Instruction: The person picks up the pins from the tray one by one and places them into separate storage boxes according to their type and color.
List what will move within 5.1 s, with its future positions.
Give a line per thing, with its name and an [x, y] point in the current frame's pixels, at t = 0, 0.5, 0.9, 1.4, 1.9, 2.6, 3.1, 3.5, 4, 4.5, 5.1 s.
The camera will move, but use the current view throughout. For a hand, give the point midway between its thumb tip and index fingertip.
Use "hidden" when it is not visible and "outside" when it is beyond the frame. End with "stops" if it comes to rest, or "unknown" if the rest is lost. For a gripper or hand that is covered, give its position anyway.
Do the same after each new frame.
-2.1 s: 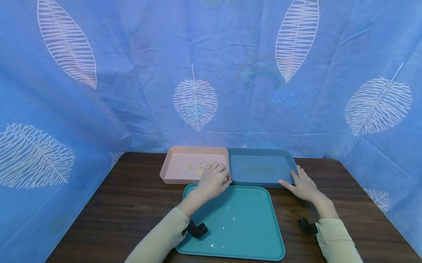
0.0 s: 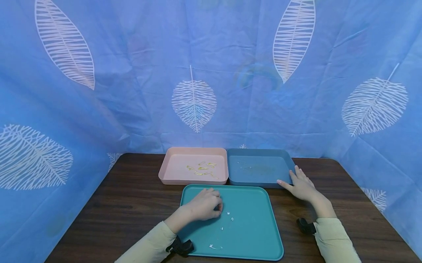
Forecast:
silver safety pin: [226, 212] [226, 212] [231, 206] [237, 196] [244, 186] [250, 176] [252, 170] [251, 167] [254, 161] [253, 161] [254, 158]
left hand: [224, 213] [225, 214] [229, 208] [236, 198] [243, 187] [250, 178] [253, 172] [255, 168] [256, 163] [254, 159] [256, 158]

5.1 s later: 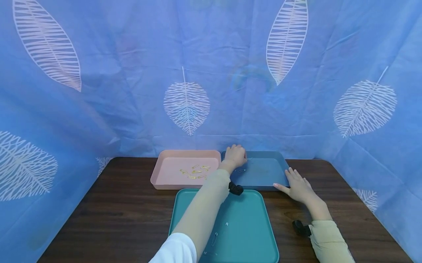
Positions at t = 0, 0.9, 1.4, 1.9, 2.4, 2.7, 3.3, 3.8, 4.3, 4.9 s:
silver safety pin: [248, 160] hidden hidden hidden hidden hidden [234, 165] stops
left hand: [250, 160] [249, 159] [252, 157] [252, 162] [249, 175] [244, 185] [234, 202] [235, 217] [233, 225] [230, 224]

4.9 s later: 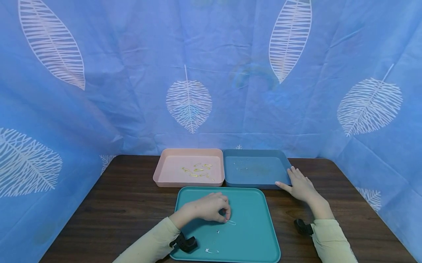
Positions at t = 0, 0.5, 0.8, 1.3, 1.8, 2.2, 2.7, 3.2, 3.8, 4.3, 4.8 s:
silver safety pin: [231, 222] [231, 222] [230, 219] [233, 209] [238, 195] [244, 187] [248, 177] [252, 169] [252, 162] stops
left hand: [232, 222] [229, 222] [229, 220] [231, 211] [237, 197] [243, 187] [247, 178] [253, 170] [254, 164] [252, 162] [251, 161]

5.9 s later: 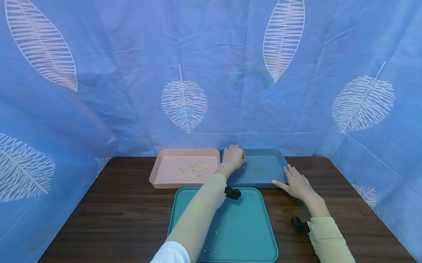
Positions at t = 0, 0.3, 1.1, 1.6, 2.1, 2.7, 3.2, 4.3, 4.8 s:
left hand: [249, 160] [251, 158] [247, 161] [238, 165] [229, 176] [223, 199] [221, 222] [216, 235] [214, 232]

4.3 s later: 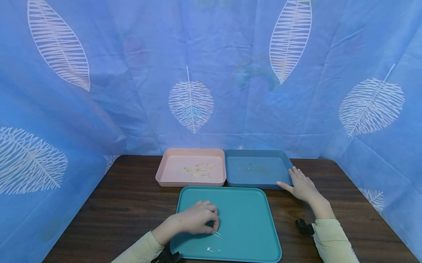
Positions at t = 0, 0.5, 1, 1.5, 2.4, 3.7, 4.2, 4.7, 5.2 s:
silver safety pin: [218, 234] [217, 232] [220, 222] [226, 210] [240, 183] [244, 171] [243, 171] [243, 172] [241, 175]
left hand: [220, 234] [218, 231] [222, 221] [228, 209] [242, 182] [245, 171] stops

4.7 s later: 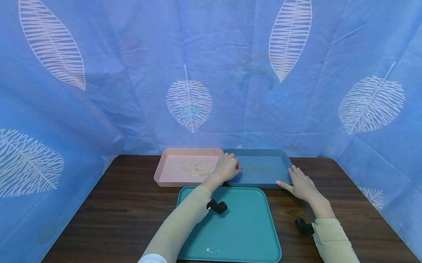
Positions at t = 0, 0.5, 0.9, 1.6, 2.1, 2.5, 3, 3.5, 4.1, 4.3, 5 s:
left hand: [244, 171] [244, 171] [243, 171] [237, 176] [233, 183] [231, 196] [227, 213] [222, 233] [215, 250] stops

